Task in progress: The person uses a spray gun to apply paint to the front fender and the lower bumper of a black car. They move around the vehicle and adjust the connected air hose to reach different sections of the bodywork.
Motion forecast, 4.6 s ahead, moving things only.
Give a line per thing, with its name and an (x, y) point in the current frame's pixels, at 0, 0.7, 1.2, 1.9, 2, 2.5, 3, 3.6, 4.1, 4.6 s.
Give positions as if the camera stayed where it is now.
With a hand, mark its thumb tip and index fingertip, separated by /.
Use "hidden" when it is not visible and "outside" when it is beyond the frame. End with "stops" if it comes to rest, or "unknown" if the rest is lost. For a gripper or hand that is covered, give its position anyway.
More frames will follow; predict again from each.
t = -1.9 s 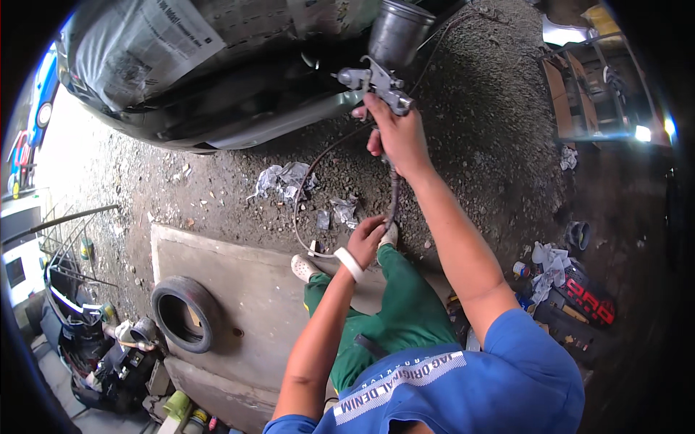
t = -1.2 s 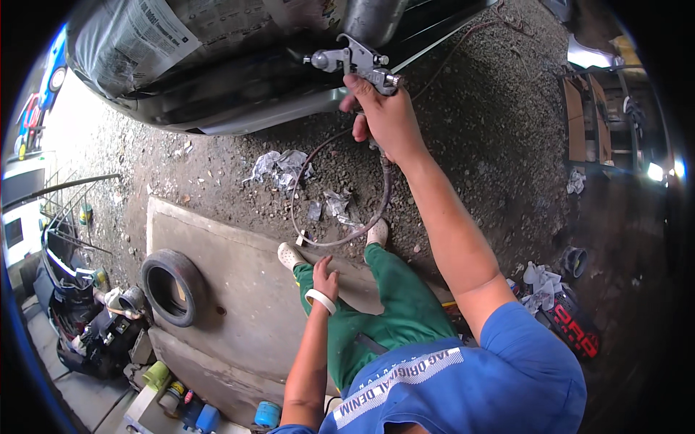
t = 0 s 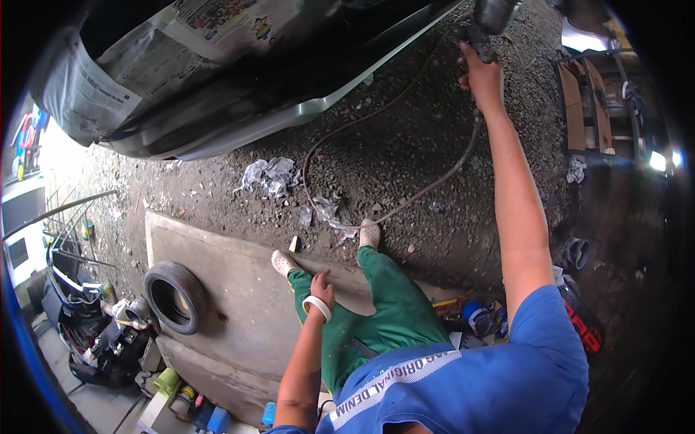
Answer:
metal spray gun with paint cup: (482, 30) (330, 116) (454, 78) (366, 132) (370, 135) (359, 142) (349, 140) (428, 83) (493, 49) (478, 53)
long red air hose: (306, 168) (299, 193) (319, 174) (330, 168) (330, 168) (320, 168) (316, 167) (382, 119) (419, 92) (417, 98)
left hand: (329, 287)/(327, 270) (327, 287)/(324, 273) (389, 200)/(389, 192) (357, 189)/(372, 186) (364, 199)/(377, 194) (346, 194)/(354, 186) (344, 183)/(352, 176) (429, 133)/(431, 124) (493, 86)/(493, 82) (483, 100)/(484, 95)
right hand: (464, 44)/(464, 55) (336, 156)/(346, 141) (434, 97)/(435, 99) (354, 169)/(363, 157) (356, 173)/(365, 156) (339, 169)/(348, 155) (336, 169)/(345, 151) (421, 108)/(426, 102) (484, 57)/(485, 58) (475, 65)/(476, 63)

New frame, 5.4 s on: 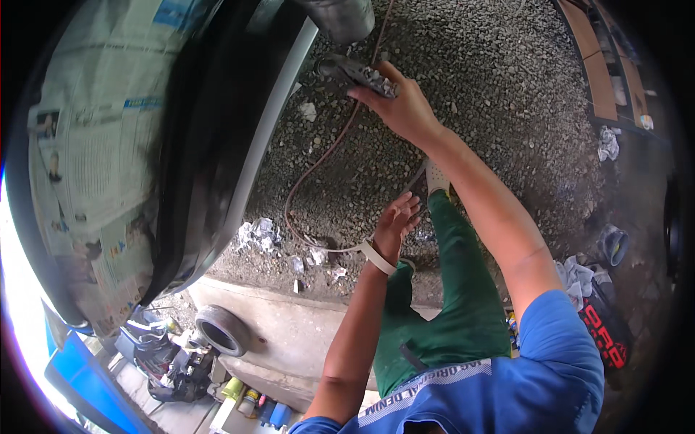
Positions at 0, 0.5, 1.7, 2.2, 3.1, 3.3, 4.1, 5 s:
metal spray gun with paint cup: (347, 63) outside (370, 90) (524, 108) outside outside hidden hidden
long red air hose: (293, 193) (343, 108) (307, 195) outside hidden hidden hidden hidden
left hand: (406, 208)/(409, 195) (433, 150)/(430, 146) (411, 267)/(381, 235) (559, 144)/(543, 125) outside outside unknown
right hand: (350, 94)/(363, 75) outside (404, 177)/(392, 120) (549, 181)/(546, 118) unknown

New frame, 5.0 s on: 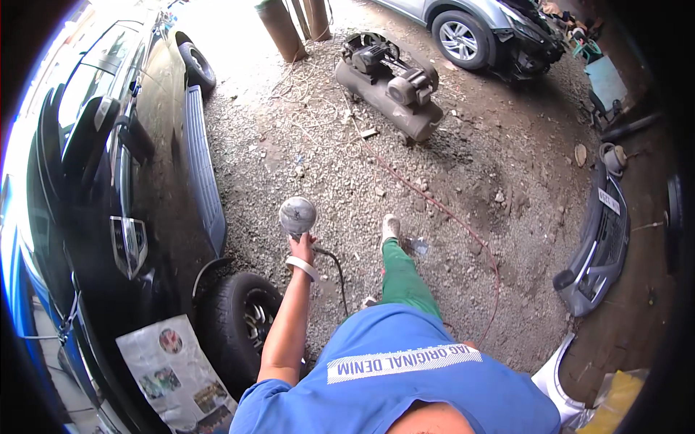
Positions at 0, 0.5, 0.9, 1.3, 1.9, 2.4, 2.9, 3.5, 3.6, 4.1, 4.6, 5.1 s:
metal spray gun with paint cup: (298, 221) (291, 146) (294, 134) (318, 144) (330, 141) (330, 143) (331, 143) (330, 142) (330, 142) (320, 132) (294, 137) (269, 202)
long red air hose: (478, 241) (401, 138) (365, 120) (364, 127) (353, 126) (355, 129) (355, 129) (352, 129) (353, 128) (296, 151) (281, 225) (326, 378)
compressor power plug with cord: hidden hidden hidden hidden (362, 121) (370, 132) (372, 134) (367, 134) (370, 134) (369, 134) (369, 134) hidden
left hand: (304, 230)/(301, 229) (294, 153)/(285, 154) (292, 135)/(282, 138) (312, 146)/(301, 147) (324, 143)/(315, 144) (324, 145)/(315, 147) (324, 145)/(315, 147) (322, 146)/(314, 144) (323, 145)/(314, 144) (314, 136)/(304, 138) (295, 143)/(288, 151) (287, 197)/(286, 210)
right hand: (454, 348)/(457, 347) (430, 164)/(431, 166) (387, 144)/(391, 147) (364, 130)/(369, 131) (361, 123)/(366, 121) (376, 133)/(379, 135) (377, 135)/(381, 136) (370, 135)/(373, 137) (370, 138)/(375, 141) (358, 123)/(360, 124) (327, 120)/(313, 118) (317, 208)/(297, 211)

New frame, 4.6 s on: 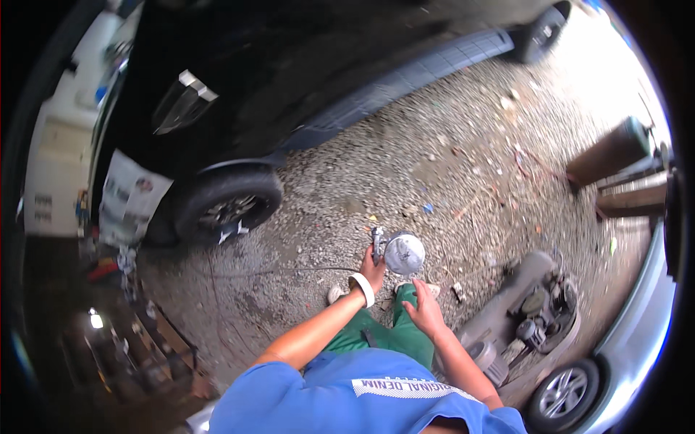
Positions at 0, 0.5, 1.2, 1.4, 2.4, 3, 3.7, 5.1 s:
metal spray gun with paint cup: (395, 250) (255, 268) (167, 246) (173, 236) (189, 266) (172, 267) (186, 268) (170, 267)
long red air hose: (250, 273) (161, 314) (157, 303) (163, 295) (183, 299) (167, 299) (176, 287) (170, 289)
left hand: (382, 256)/(375, 244) (256, 293)/(257, 283) (244, 330)/(243, 326) (256, 336)/(257, 335) (247, 363)/(249, 363) (231, 370)/(241, 370) (198, 354)/(199, 350) (194, 347)/(196, 344)
right hand: (406, 304)/(416, 281) (262, 314)/(259, 293) (181, 259)/(168, 250) (185, 246)/(173, 239) (201, 270)/(188, 267) (176, 285)/(179, 276) (185, 280)/(189, 275) (171, 276)/(175, 275)

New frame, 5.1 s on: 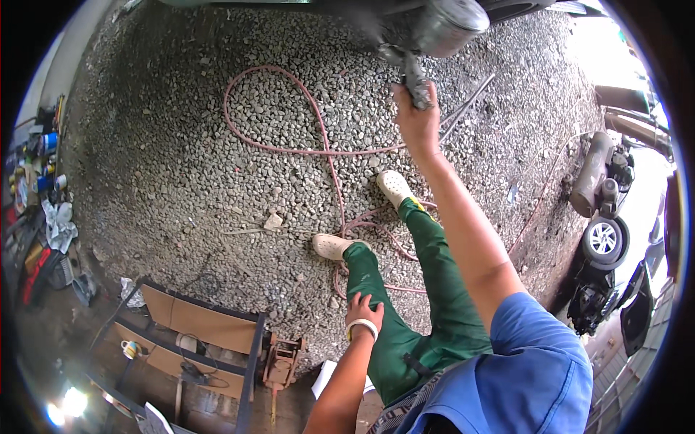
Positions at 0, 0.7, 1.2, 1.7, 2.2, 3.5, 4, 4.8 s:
metal spray gun with paint cup: (426, 50) (405, 36) (512, 58) (467, 26) (558, 45) (608, 37) hidden hidden
long red air hose: (329, 153) (338, 158) (354, 160) (386, 175) (373, 178) (421, 199) (496, 263) (417, 186)
left hand: (381, 305)/(368, 296) (375, 303)/(361, 293) (351, 298)/(341, 291) (337, 315)/(330, 309) (322, 322)/(315, 315) (323, 321)/(317, 315) (335, 324)/(333, 317) (344, 303)/(335, 296)
right hand: (393, 88)/(405, 84) (368, 83)/(380, 78) (474, 81)/(480, 82) (435, 74)/(443, 69) (523, 69)/(524, 70) (589, 54)/(587, 55) (603, 39)/(584, 37) (604, 55)/(601, 54)

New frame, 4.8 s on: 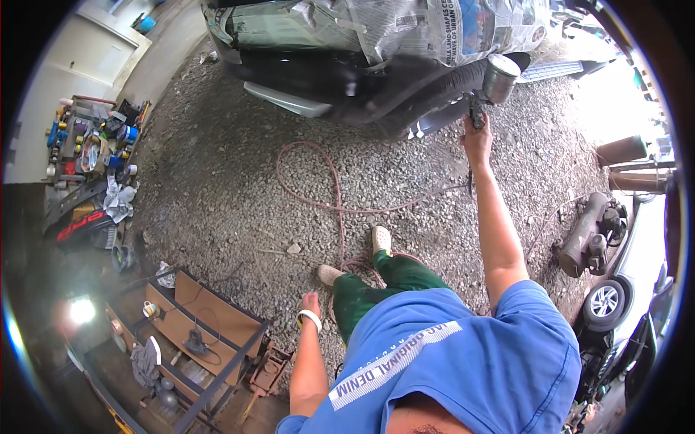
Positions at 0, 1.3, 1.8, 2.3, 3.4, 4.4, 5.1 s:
metal spray gun with paint cup: (489, 93) (342, 153) (267, 218) (242, 212) (335, 129) (206, 92) (311, 131)
long red air hose: (339, 209) (248, 224) (229, 250) (220, 230) (264, 187) (196, 166) (246, 178)
left hand: (314, 292)/(312, 290) (350, 202)/(354, 196) (264, 285)/(275, 275) (234, 274)/(245, 272) (188, 206)/(193, 194) (161, 202)/(166, 196) (187, 202)/(194, 193)
right hand: (462, 115)/(474, 114) (343, 212)/(350, 207) (272, 267)/(279, 263) (249, 257)/(248, 258) (302, 140)/(317, 142) (191, 112)/(204, 112) (283, 147)/(294, 153)

